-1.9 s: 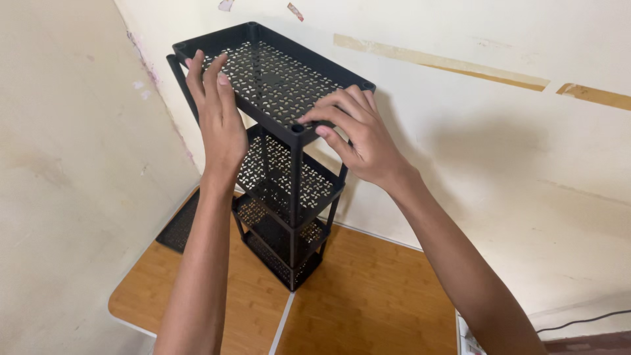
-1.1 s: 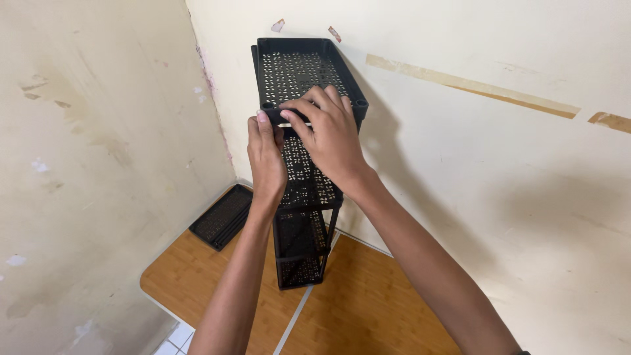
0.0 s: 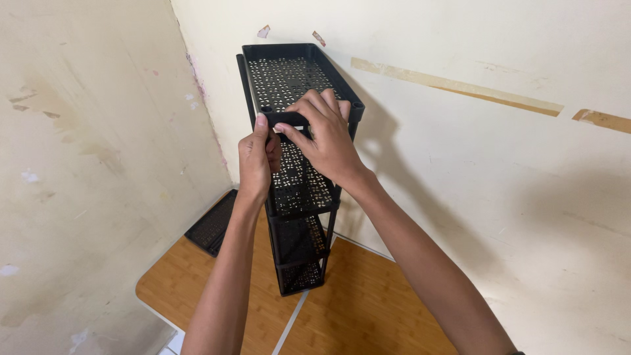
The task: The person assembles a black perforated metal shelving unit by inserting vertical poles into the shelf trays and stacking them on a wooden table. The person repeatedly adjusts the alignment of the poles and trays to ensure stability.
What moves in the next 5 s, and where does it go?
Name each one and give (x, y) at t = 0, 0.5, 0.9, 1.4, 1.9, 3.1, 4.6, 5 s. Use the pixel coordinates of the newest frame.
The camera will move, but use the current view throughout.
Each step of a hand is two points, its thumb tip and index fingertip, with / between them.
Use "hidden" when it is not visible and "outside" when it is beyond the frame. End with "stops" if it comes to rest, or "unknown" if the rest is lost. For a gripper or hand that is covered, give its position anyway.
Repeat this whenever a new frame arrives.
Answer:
black perforated shelf tray: (294, 84) (294, 86) (273, 85) (266, 92) (283, 90) (258, 75) (255, 77) (252, 75)
black tiered shelving unit with poles: (300, 210) (299, 209) (281, 203) (273, 194) (263, 184) (243, 172) (237, 175) (236, 173)
left hand: (257, 117)/(265, 153) (257, 117)/(264, 145) (228, 104)/(222, 91) (183, 95)/(210, 85) (201, 55)/(210, 53) (173, 88)/(204, 105) (182, 93)/(194, 128) (179, 90)/(197, 124)
right hand: (276, 131)/(287, 114) (292, 123)/(299, 113) (313, 110)/(302, 115) (292, 87)/(286, 101) (269, 128)/(280, 100) (219, 105)/(236, 93) (218, 109)/(238, 98) (216, 105)/(235, 96)

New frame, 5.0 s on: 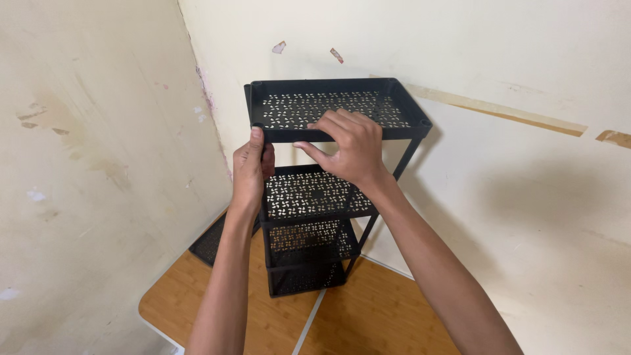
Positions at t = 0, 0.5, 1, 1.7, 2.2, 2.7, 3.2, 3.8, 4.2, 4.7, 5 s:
black perforated shelf tray: (333, 110) (334, 111) (333, 113) (330, 110) (320, 106) (318, 105) (303, 101) (339, 107) (346, 105) (346, 98) (334, 101)
black tiered shelving unit with poles: (314, 217) (314, 217) (311, 217) (309, 215) (306, 216) (306, 214) (302, 212) (329, 215) (334, 219) (338, 216) (329, 217)
left hand: (252, 127)/(265, 161) (245, 130)/(263, 162) (247, 129)/(257, 165) (242, 129)/(246, 166) (242, 125)/(243, 167) (246, 125)/(249, 152) (226, 129)/(221, 106) (254, 109)/(229, 95) (289, 136)/(265, 90) (328, 148)/(325, 104) (318, 130)/(316, 112)
right hand: (295, 143)/(313, 133) (290, 147)/(311, 134) (292, 149)/(313, 136) (291, 148)/(311, 135) (290, 147)/(306, 130) (290, 144)/(302, 127) (373, 125)/(375, 110) (387, 140)/(402, 139) (380, 139)/(395, 132) (337, 142)/(349, 125) (345, 153)/(346, 128)

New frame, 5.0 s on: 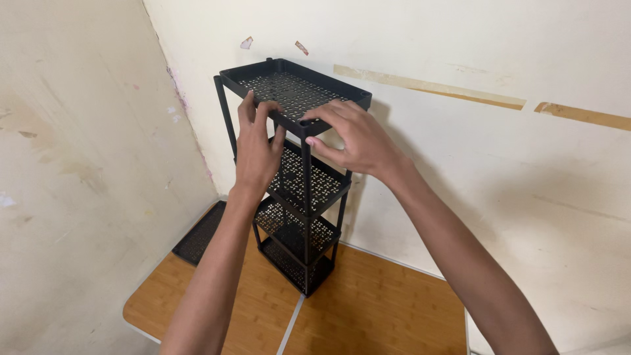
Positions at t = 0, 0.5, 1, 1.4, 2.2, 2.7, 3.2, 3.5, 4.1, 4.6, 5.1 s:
black perforated shelf tray: (294, 95) (291, 101) (291, 103) (293, 104) (291, 101) (305, 103) (334, 151) (338, 145) (324, 142) (321, 118) (319, 126)
black tiered shelving unit with poles: (296, 205) (296, 211) (302, 214) (305, 217) (303, 217) (310, 208) (324, 207) (320, 207) (316, 208) (316, 208) (319, 203)
left hand: (282, 123)/(278, 105) (263, 132)/(253, 94) (254, 136)/(266, 139) (262, 135)/(284, 156) (268, 134)/(283, 165) (311, 134)/(322, 167) (359, 138)/(382, 171) (307, 142)/(347, 176) (306, 178)/(299, 163) (295, 155)/(295, 155) (292, 156)/(295, 148)
right hand: (307, 143)/(307, 120) (313, 146)/(316, 122) (305, 143)/(305, 128) (299, 140)/(295, 127) (295, 139)/(300, 128) (335, 126)/(341, 126) (370, 116)/(379, 126) (359, 118)/(368, 128) (337, 117)/(345, 126) (344, 122)/(355, 122) (367, 118)/(372, 124)

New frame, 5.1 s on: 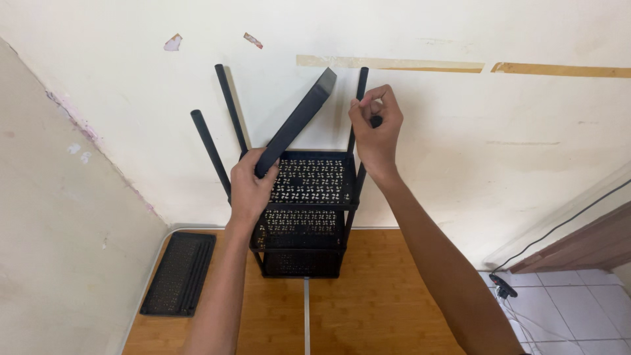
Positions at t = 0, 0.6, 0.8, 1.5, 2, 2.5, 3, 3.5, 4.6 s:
black perforated shelf tray: (296, 122) (307, 108) (322, 94) (268, 89) (135, 143) (84, 178) (133, 234) (177, 264) (191, 270)
black tiered shelving unit with poles: (301, 201) (287, 207) stops
left hand: (275, 163)/(274, 153) (290, 156)/(292, 146) (309, 148)/(301, 131) (197, 133)/(197, 84) (14, 193)/outside outside (48, 242)/(49, 226) (116, 263)/(119, 251) (147, 269)/(149, 258)
right hand: (353, 103)/(363, 109) (349, 99)/(360, 79) (299, 125)/(342, 82) (326, 67)/(309, 45) (173, 135)/(171, 100) (97, 181)/(108, 145) (137, 232)/(153, 209) (193, 261)/(200, 251) (201, 270)/(204, 251)

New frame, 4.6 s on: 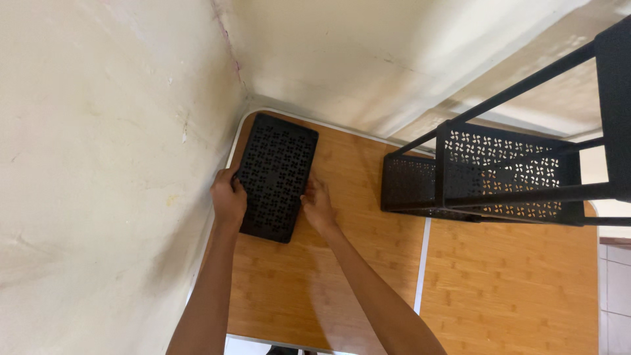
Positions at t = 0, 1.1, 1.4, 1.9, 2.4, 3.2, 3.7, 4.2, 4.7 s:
black perforated shelf tray: (274, 177) (259, 184) stops
black tiered shelving unit with poles: (542, 168) (542, 168) (542, 168) (542, 168) (543, 210) (515, 177) (501, 176) (495, 173) (488, 170)
left hand: (235, 179)/(237, 163) (226, 177)/(236, 148) (249, 148)/(276, 110) (554, 193)/outside outside outside outside outside outside
right hand: (302, 196)/(307, 169) (304, 185)/(311, 156) (327, 174)/(339, 131) (596, 318)/outside outside outside (608, 281)/(623, 189) (596, 276)/(623, 184) (613, 259)/(596, 171)

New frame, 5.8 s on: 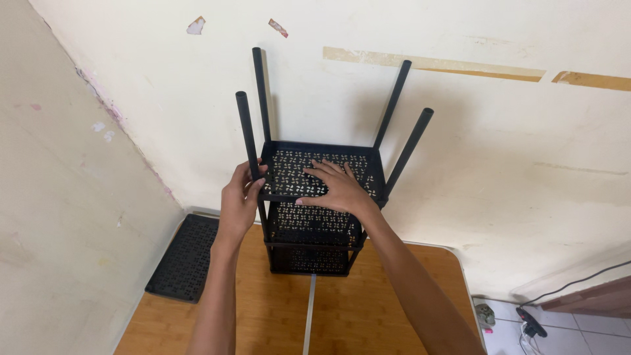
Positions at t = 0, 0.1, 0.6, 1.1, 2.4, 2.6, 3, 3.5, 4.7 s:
black tiered shelving unit with poles: (317, 199) (318, 199) (319, 200) (319, 201) (369, 211) (381, 214) (396, 214) (414, 217) (409, 216)
left hand: (261, 179)/(261, 161) (260, 178)/(262, 163) (261, 177)/(262, 161) (263, 179)/(261, 162) (327, 194)/(329, 179) (341, 196)/(344, 182) (354, 194)/(356, 181) (372, 194)/(373, 177) (367, 194)/(362, 185)
right hand: (298, 209)/(307, 172) (297, 209)/(307, 171) (299, 209)/(308, 173) (298, 208)/(308, 172) (389, 217)/(367, 186) (400, 221)/(386, 189) (408, 224)/(405, 188) (408, 215)/(415, 188) (404, 219)/(412, 188)

